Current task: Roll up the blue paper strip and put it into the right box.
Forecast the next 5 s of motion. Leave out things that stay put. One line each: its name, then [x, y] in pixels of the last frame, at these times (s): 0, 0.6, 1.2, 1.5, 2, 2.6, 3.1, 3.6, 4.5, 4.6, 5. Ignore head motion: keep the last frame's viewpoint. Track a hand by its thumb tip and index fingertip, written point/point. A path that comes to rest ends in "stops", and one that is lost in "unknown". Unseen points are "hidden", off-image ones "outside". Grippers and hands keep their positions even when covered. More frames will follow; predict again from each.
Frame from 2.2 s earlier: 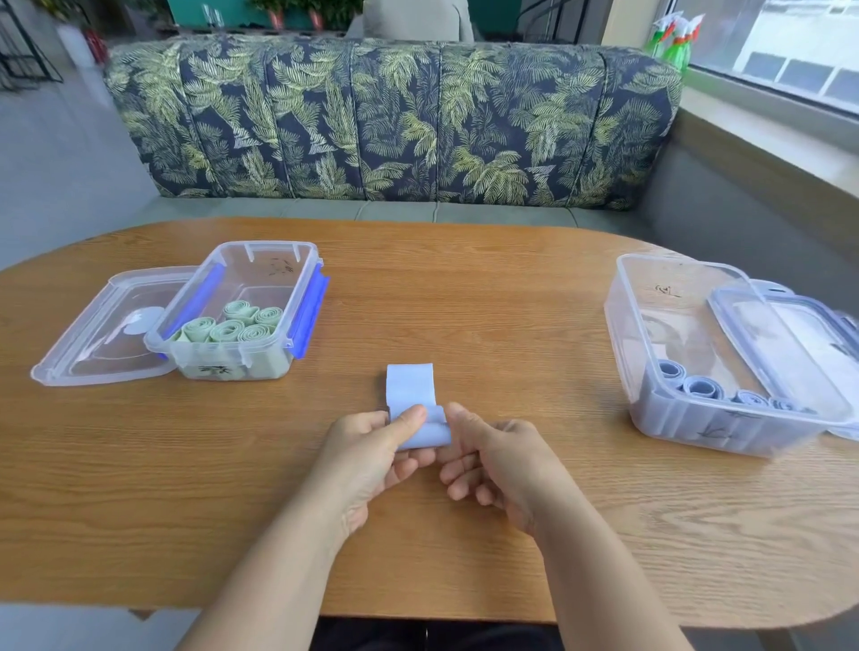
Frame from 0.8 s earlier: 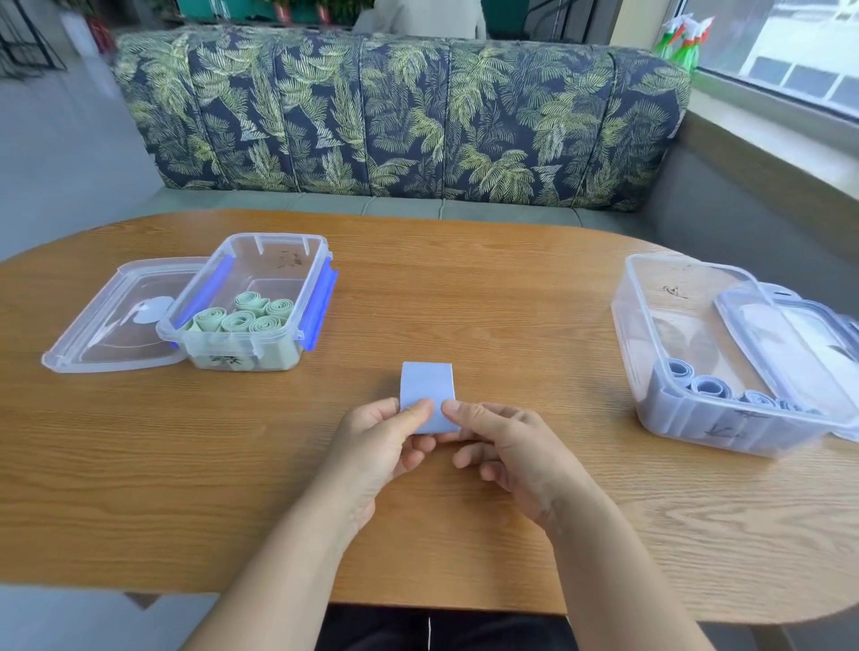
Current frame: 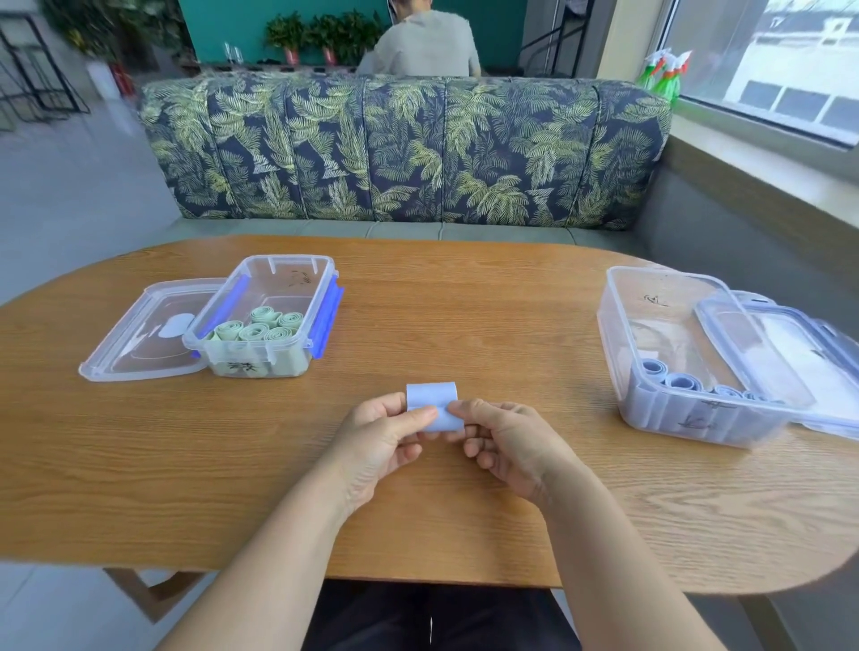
blue paper strip: [434, 405] [436, 394] [433, 366] [433, 356] [437, 352] [433, 358] [439, 361] [436, 361] [450, 367] stops
left hand: [438, 409]/[447, 402] [439, 396]/[448, 392] [436, 378]/[443, 365] [432, 354]/[441, 359] [434, 358]/[443, 350] [429, 358]/[442, 365] [434, 352]/[450, 362] [428, 350]/[446, 361] [452, 349]/[454, 360] [448, 364]/[452, 358] [448, 359]/[453, 360]
right hand: [445, 407]/[441, 419] [448, 412]/[441, 398] [449, 378]/[445, 376] [448, 357]/[442, 362] [446, 370]/[443, 363] [459, 367]/[446, 359] [458, 366]/[448, 369] [452, 369]/[446, 363] [459, 371]/[454, 361] stops

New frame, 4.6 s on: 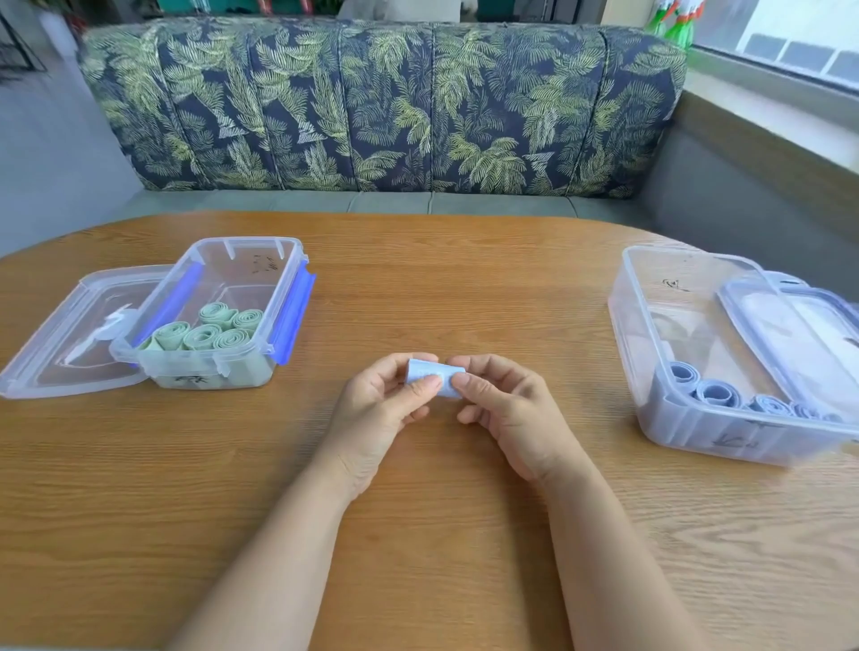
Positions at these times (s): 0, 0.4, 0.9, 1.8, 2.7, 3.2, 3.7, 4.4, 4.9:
blue paper strip: [436, 376] [440, 377] [435, 378] [638, 312] [835, 352] [811, 386] [792, 405] [788, 400] [787, 394]
left hand: [437, 377]/[442, 365] [436, 371]/[443, 368] [426, 368]/[433, 362] [627, 295]/[635, 303] [812, 408]/[802, 414] [816, 426]/[790, 381] [810, 427]/[786, 377] [814, 430]/[785, 380] [797, 380]/[779, 390]
right hand: [452, 377]/[446, 368] [452, 382]/[450, 366] [451, 376]/[450, 365] [681, 305]/[676, 291] outside [819, 360]/[831, 345] [780, 372]/[784, 358] [805, 360]/[787, 367] [804, 368]/[789, 368]

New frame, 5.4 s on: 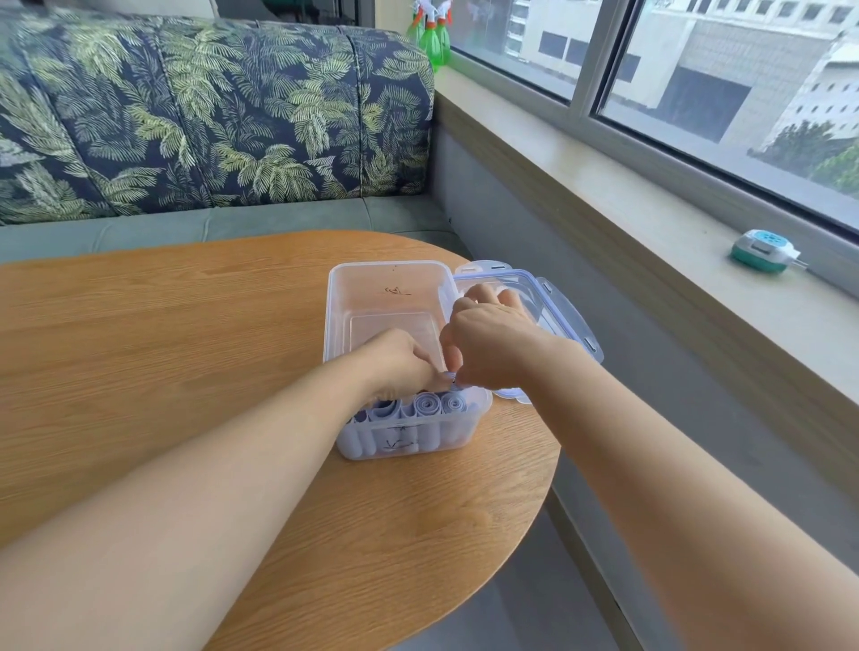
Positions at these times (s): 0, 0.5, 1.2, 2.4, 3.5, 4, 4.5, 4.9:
blue paper strip: [450, 380] [453, 380] [440, 378] [443, 377] [451, 384] [450, 384] [385, 355] [385, 355]
left hand: [467, 375]/[439, 388] [468, 382]/[442, 387] [438, 366]/[434, 376] [414, 354]/[427, 367] [448, 384]/[436, 381] [454, 370]/[440, 374] [365, 298]/[375, 301] [342, 371]/[355, 374]
right hand: [451, 366]/[444, 356] [449, 367]/[451, 343] [430, 370]/[452, 350] [447, 338]/[441, 340] [446, 369]/[457, 378] [450, 368]/[440, 366] [451, 337]/[440, 325] [482, 355]/[479, 362]

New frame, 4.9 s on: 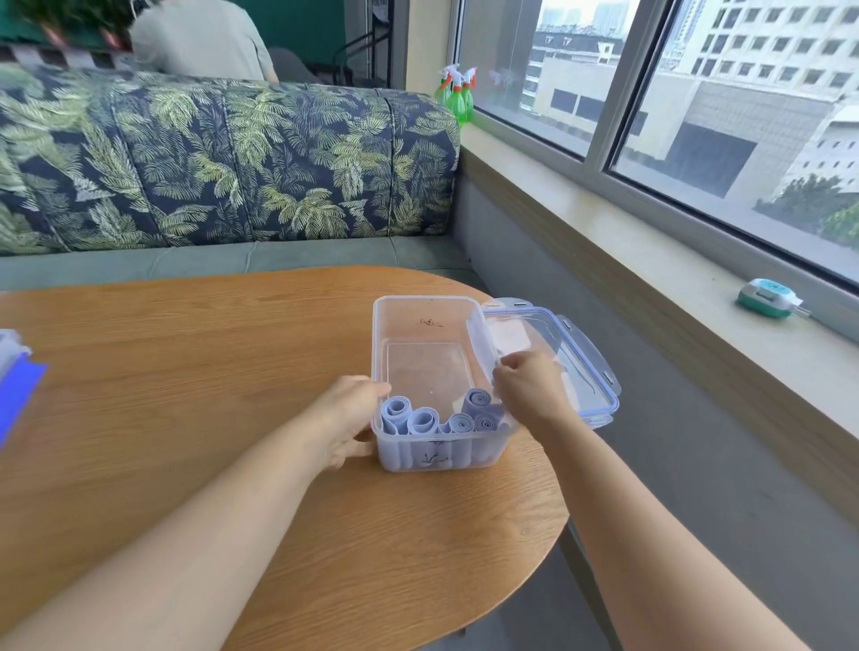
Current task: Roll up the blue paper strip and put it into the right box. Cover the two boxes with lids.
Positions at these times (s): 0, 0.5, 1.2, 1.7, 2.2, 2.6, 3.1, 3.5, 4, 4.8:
large clear plastic box: [438, 385] [397, 377] [384, 363] stops
clear lid with blue rim: [544, 364] [544, 364] [544, 364] [544, 364] [544, 364] [537, 363] [550, 358] [535, 237] [301, 263] [384, 336]
left hand: [385, 390]/[394, 394] [342, 385]/[356, 388] [321, 338]/[320, 354] [343, 350]/[360, 342] [513, 447]/[523, 408] [498, 504]/[492, 447] [509, 496]/[501, 461] [506, 284]/[490, 305] [253, 296]/[244, 236] [328, 346]/[320, 358]
right hand: [509, 381]/[508, 386] [463, 369]/[462, 372] [445, 337]/[444, 357] [477, 356]/[475, 379] [557, 369]/[556, 358] [563, 394]/[592, 367] [607, 386]/[613, 377] [572, 243]/[557, 234] [327, 300]/[342, 274] [433, 336]/[442, 342]

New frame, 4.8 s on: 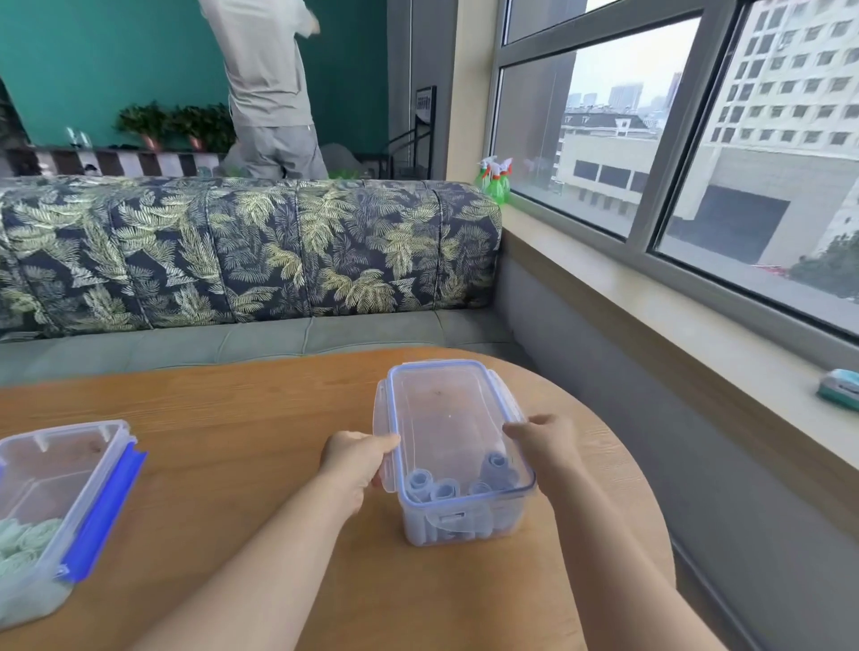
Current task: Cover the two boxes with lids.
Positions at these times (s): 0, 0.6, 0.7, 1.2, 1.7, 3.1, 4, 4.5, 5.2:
left hand: [402, 441]/[394, 452] [397, 450]/[404, 448] [396, 450]/[401, 446] [394, 444]/[388, 428] [485, 465]/[454, 410] [491, 467]/[458, 409] [400, 411]/[399, 407] [401, 441]/[384, 457] [429, 424]/[411, 395]
right hand: [503, 430]/[510, 435] [507, 439]/[515, 444] [506, 440]/[517, 444] [504, 439]/[514, 445] [519, 424]/[524, 427] [481, 398]/[491, 395] [462, 410]/[472, 381] stops

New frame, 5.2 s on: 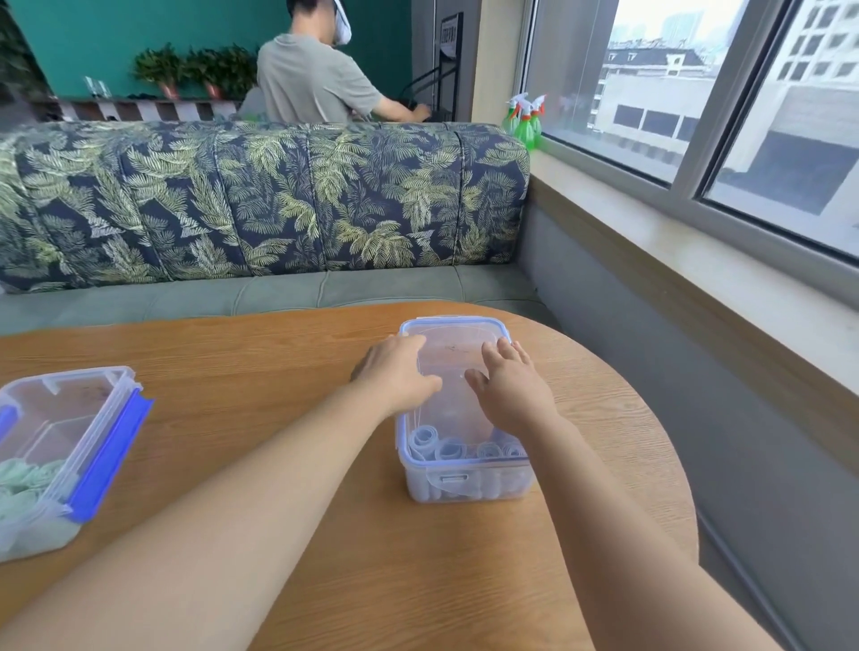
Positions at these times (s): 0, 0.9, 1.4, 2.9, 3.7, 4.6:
left hand: [436, 380]/[418, 349] [445, 383]/[428, 341] [445, 382]/[428, 342] [456, 480]/[451, 397] [183, 400]/[187, 373] outside
right hand: [471, 365]/[484, 342] [454, 325]/[442, 318] [444, 325]/[439, 318] [494, 473]/[496, 395] [243, 422]/[246, 390] [97, 447]/[109, 411]

